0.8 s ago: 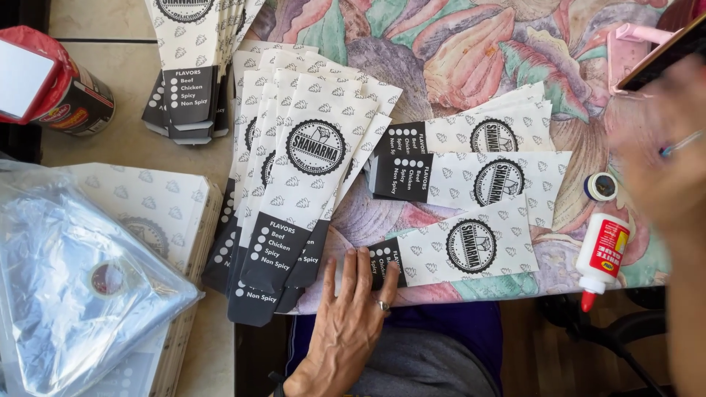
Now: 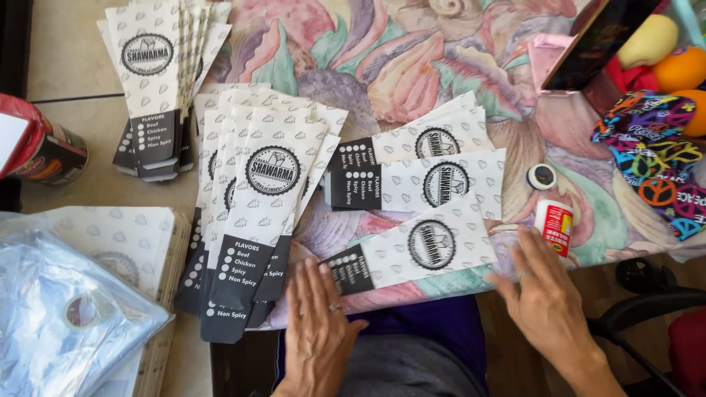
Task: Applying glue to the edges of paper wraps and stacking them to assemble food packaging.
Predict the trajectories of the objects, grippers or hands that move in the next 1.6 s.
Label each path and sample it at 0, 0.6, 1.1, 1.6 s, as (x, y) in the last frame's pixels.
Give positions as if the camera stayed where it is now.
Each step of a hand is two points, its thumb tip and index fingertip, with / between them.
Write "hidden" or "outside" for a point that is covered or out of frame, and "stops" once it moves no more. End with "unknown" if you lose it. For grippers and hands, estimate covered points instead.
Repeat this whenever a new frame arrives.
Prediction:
folded shawarma paper wrap: (415, 248) (433, 288) (422, 153) (422, 153)
folded shawarma paper wrap: (425, 184) (422, 187) (406, 236) (403, 238)
shawarma paper wrap with open black flap: (265, 201) (265, 201) (281, 198) (277, 202)
left hand: (368, 324)/(323, 267) (396, 319)/(411, 299) (241, 223)/(227, 202) (362, 270)/(374, 248)
right hand: (489, 277)/(514, 246) (436, 208)/(433, 172) (459, 250)/(457, 218) (559, 249)/(560, 232)

